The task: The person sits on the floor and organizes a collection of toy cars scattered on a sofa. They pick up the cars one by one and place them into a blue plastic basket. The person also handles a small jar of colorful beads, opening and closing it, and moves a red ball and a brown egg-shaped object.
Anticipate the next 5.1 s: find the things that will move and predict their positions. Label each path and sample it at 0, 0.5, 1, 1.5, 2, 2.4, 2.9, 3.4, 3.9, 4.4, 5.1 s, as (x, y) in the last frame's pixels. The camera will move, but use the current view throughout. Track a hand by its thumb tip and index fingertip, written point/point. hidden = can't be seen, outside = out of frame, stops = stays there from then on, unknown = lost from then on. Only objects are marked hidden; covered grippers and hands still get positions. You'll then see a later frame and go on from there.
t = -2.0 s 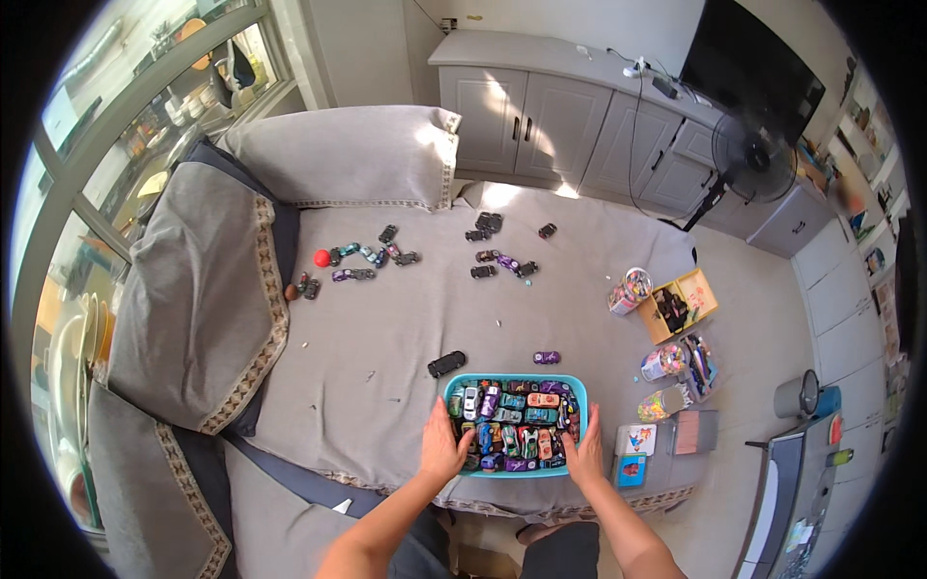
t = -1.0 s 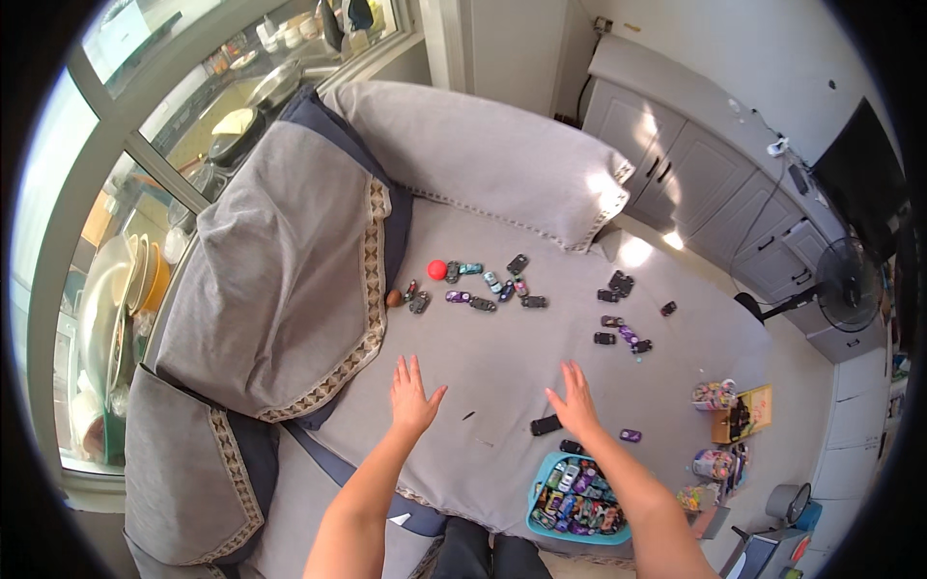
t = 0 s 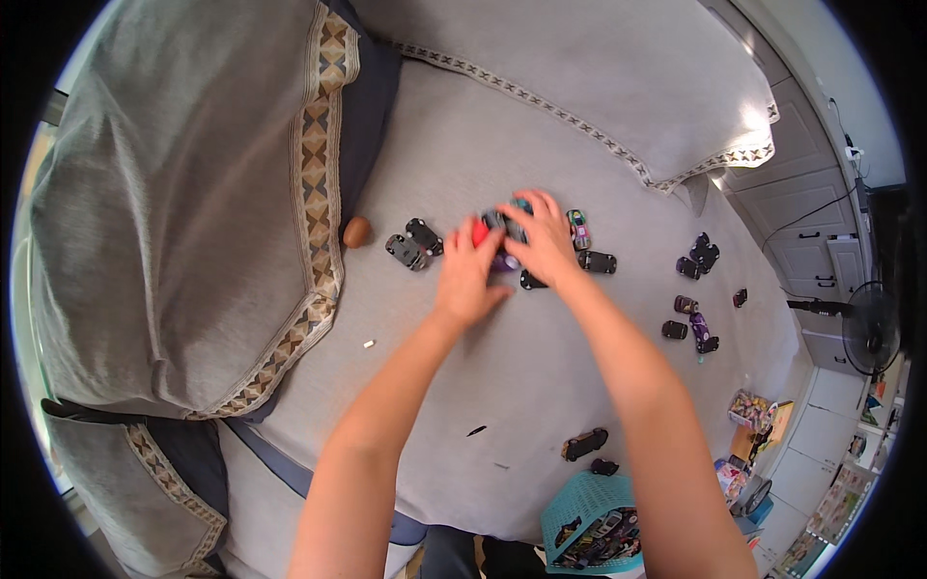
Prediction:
red ball: (479, 230) (512, 447) stops
purple toy car with white markings: (700, 327) (700, 327) (700, 327) (700, 327) (700, 327) (700, 327) (648, 378) (651, 383) (625, 379) (596, 382) (596, 382)
dark brown toy car: (685, 305) (685, 305) (685, 305) (685, 305) (685, 305) (685, 305) (685, 305) (679, 339) (621, 382) stops
green and pink toy car: (578, 229) (578, 229) (572, 251) (611, 413) (611, 413) (611, 413) (611, 413) (611, 413) hidden hidden hidden
teal toy car: (519, 208) (582, 391) (581, 388) hidden hidden hidden hidden hidden hidden hidden hidden
gray-bottomed toy car: (406, 252) (406, 252) (467, 285) (557, 410) hidden hidden hidden hidden hidden hidden hidden
orange and black toy car: (674, 330) (674, 330) (674, 330) (674, 330) (650, 320) (658, 389) (658, 389) (658, 389) (617, 405) (563, 439) (563, 439)
left hand: (503, 290)/(500, 230) (501, 380)/(500, 333) (484, 299)/(476, 267) (565, 408)/(561, 368) (578, 379)/(551, 319) (549, 379)/(540, 316) (546, 378)/(540, 315) (548, 375)/(540, 313) (549, 365)/(539, 325) (519, 485)/(482, 435) (516, 481)/(487, 435)
right hand: (506, 239)/(502, 211) (577, 398)/(566, 370) (559, 276)/(554, 257) (626, 380)/(629, 355) (651, 300)/(656, 289) (695, 303)/(711, 281) (648, 378)/(654, 359) (658, 341)/(666, 316) (604, 422)/(603, 386) (632, 428)/(636, 410) (626, 402)/(634, 390)

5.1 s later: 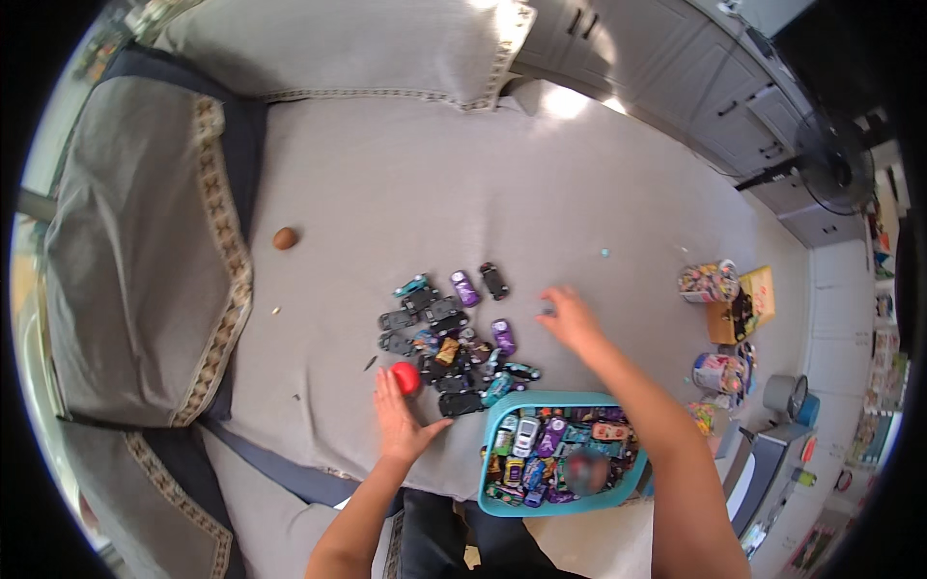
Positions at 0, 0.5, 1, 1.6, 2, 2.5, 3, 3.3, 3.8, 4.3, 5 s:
brown egg-shaped object: (285, 237) (285, 237) (285, 237) (285, 237) (285, 237) (285, 237) (283, 234) (277, 251) hidden hidden (712, 411)
left hand: (448, 421)/(389, 370) (376, 359)/(372, 351) (412, 392)/(402, 399) (327, 405)/(330, 406) (307, 392)/(308, 408) (278, 361)/(287, 368) (297, 225)/(272, 234) (289, 251)/(276, 259) (374, 251)/(357, 272) (537, 348)/(518, 372) (689, 409)/(673, 407)
right hand: (541, 315)/(545, 300) (554, 303)/(548, 303) (459, 340)/(459, 345) (344, 341)/(347, 335) (295, 317)/(292, 303) (388, 288)/(386, 307) (607, 257)/(624, 261) (587, 266)/(597, 275) (728, 301)/(722, 313) (779, 388)/(770, 388) (732, 414)/(724, 410)

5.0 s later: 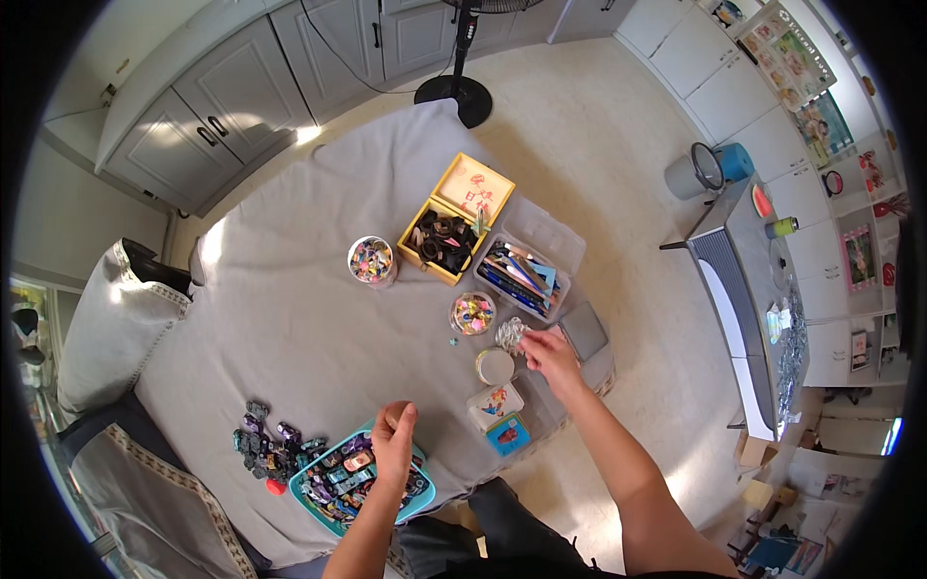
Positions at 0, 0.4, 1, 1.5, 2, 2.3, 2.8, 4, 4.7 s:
brown egg-shaped object: (394, 415) (436, 373) (437, 335) (454, 283) (434, 247) (440, 243) (440, 249) stops
small light blue bead: hidden (518, 317) (519, 257) (528, 264) (538, 273) (539, 277) (538, 292) (511, 318) (505, 353)
left hand: (409, 405)/(407, 405) (413, 359)/(446, 376) (413, 325)/(447, 333) (428, 276)/(465, 280) (407, 241)/(436, 241) (419, 233)/(436, 239) (444, 252)/(432, 244) (473, 320)/(455, 302) (494, 389)/(487, 352)
right hand: (523, 337)/(519, 335) (525, 317)/(516, 319) (523, 255)/(515, 253) (534, 265)/(524, 265) (543, 277)/(533, 276) (543, 281)/(531, 279) (542, 296)/(534, 295) (512, 324)/(509, 321) (506, 360)/(503, 354)

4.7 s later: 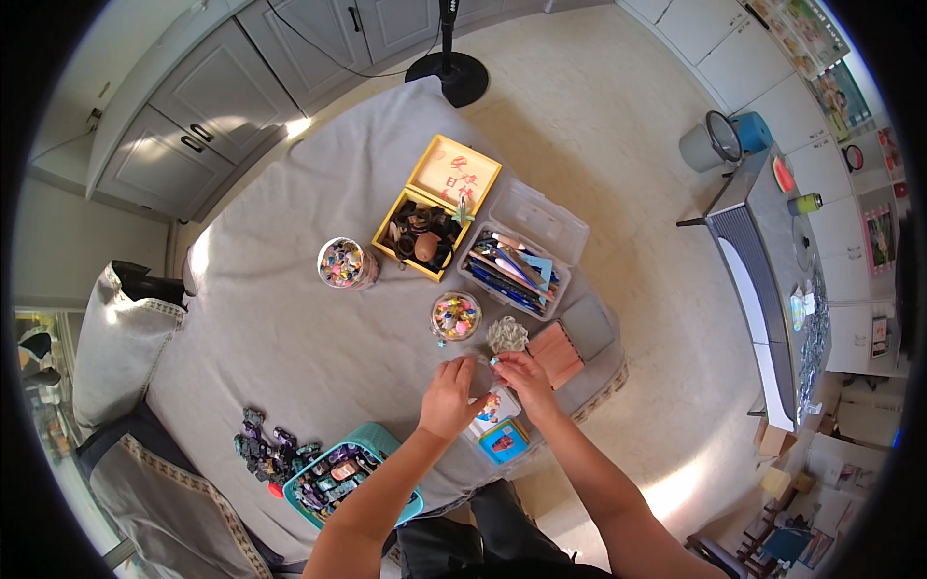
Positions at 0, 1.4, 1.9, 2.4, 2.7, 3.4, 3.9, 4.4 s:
small jar of colorful beads: (478, 376) hidden hidden hidden (402, 381) stops
silver jar lid: (481, 376) hidden hidden hidden (394, 389) stops
small light blue bead: (494, 360) (429, 377) hidden hidden hidden (513, 494) (515, 477) (521, 473)
left hand: (485, 397)/(475, 358) (421, 372)/(400, 339) (423, 364)/(403, 343) (428, 442)/(416, 422) (450, 530)/(476, 524) (508, 482)/(518, 486) (510, 465)/(518, 468) (519, 463)/(526, 464)
right hand: (499, 364)/(496, 356) (420, 362)/(417, 363) (403, 373)/(403, 367) (434, 490)/(427, 474) (448, 554)/(447, 551) (556, 443)/(553, 442) (507, 461)/(501, 451) (527, 447)/(530, 444)

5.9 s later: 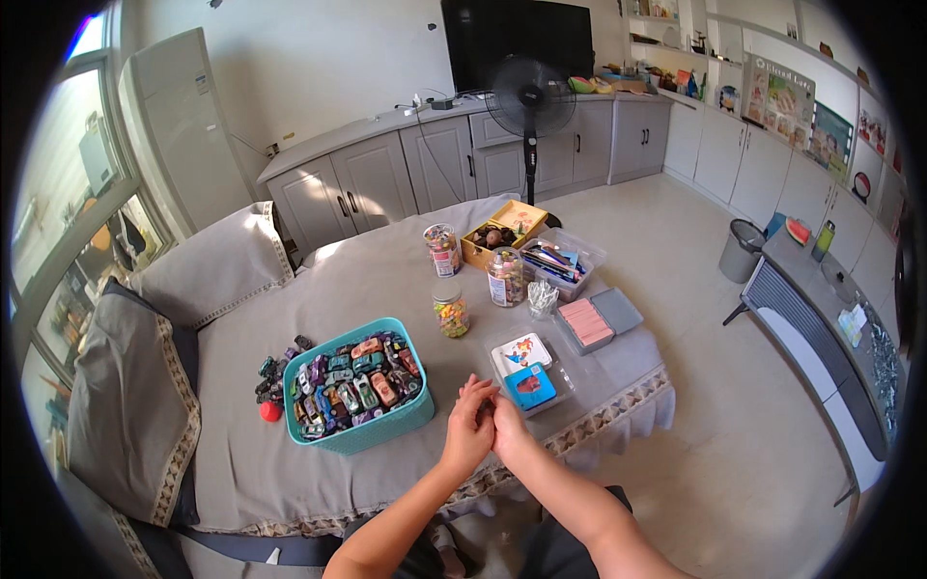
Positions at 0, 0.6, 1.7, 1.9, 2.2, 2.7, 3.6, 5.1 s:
small jar of colorful beads: (452, 316) (451, 319) (466, 422) (473, 423) (476, 433) (468, 424) (473, 423) (470, 414)
silver jar lid: (446, 292) (443, 291) (466, 405) (470, 405) (473, 408) (462, 401) (475, 401) (533, 374)
left hand: (483, 411)/(493, 392) (460, 301)/(427, 285) (488, 432)/(456, 398) (495, 435)/(460, 402) (492, 447)/(465, 407) (484, 441)/(463, 404) (485, 436)/(460, 398) (485, 429)/(444, 381)
right hand: (485, 389)/(469, 382) (526, 376)/(518, 368) (457, 422)/(480, 387) (456, 423)/(484, 394) (465, 424)/(486, 402) (475, 415)/(482, 387) (470, 421)/(484, 387) (525, 386)/(554, 362)

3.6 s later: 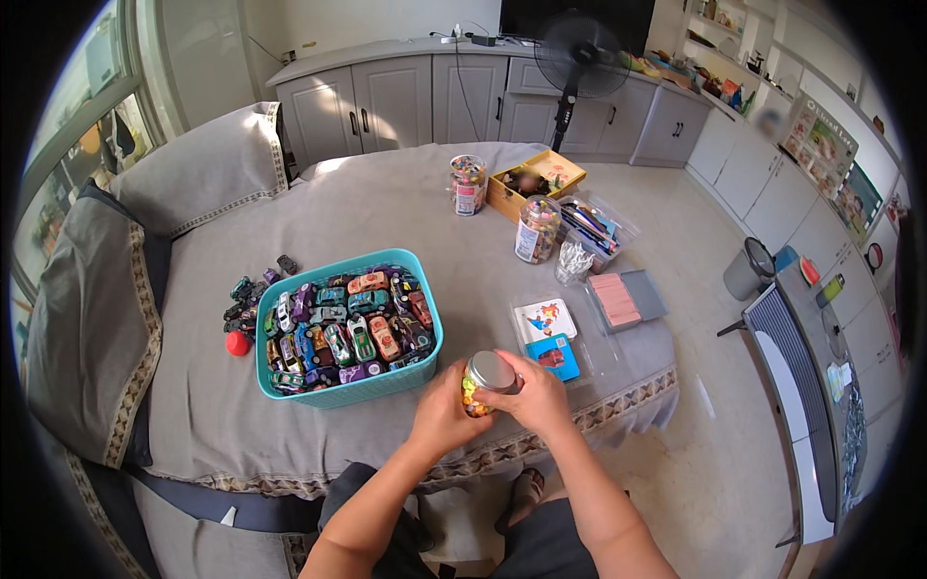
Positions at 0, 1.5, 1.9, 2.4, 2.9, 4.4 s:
small jar of colorful beads: (479, 392) (479, 382) (494, 380) (489, 381) stops
silver jar lid: (492, 371) (552, 346) stops
left hand: (493, 411)/(470, 362) (494, 403)/(456, 340) (509, 402)/(469, 338) (509, 401)/(476, 338) (507, 401)/(474, 340) (503, 398)/(468, 334)
right hand: (480, 392)/(499, 353) (541, 358)/(573, 336) (542, 322)/(526, 309) (491, 339)/(477, 324) (505, 337)/(486, 316) (491, 368)/(490, 325)

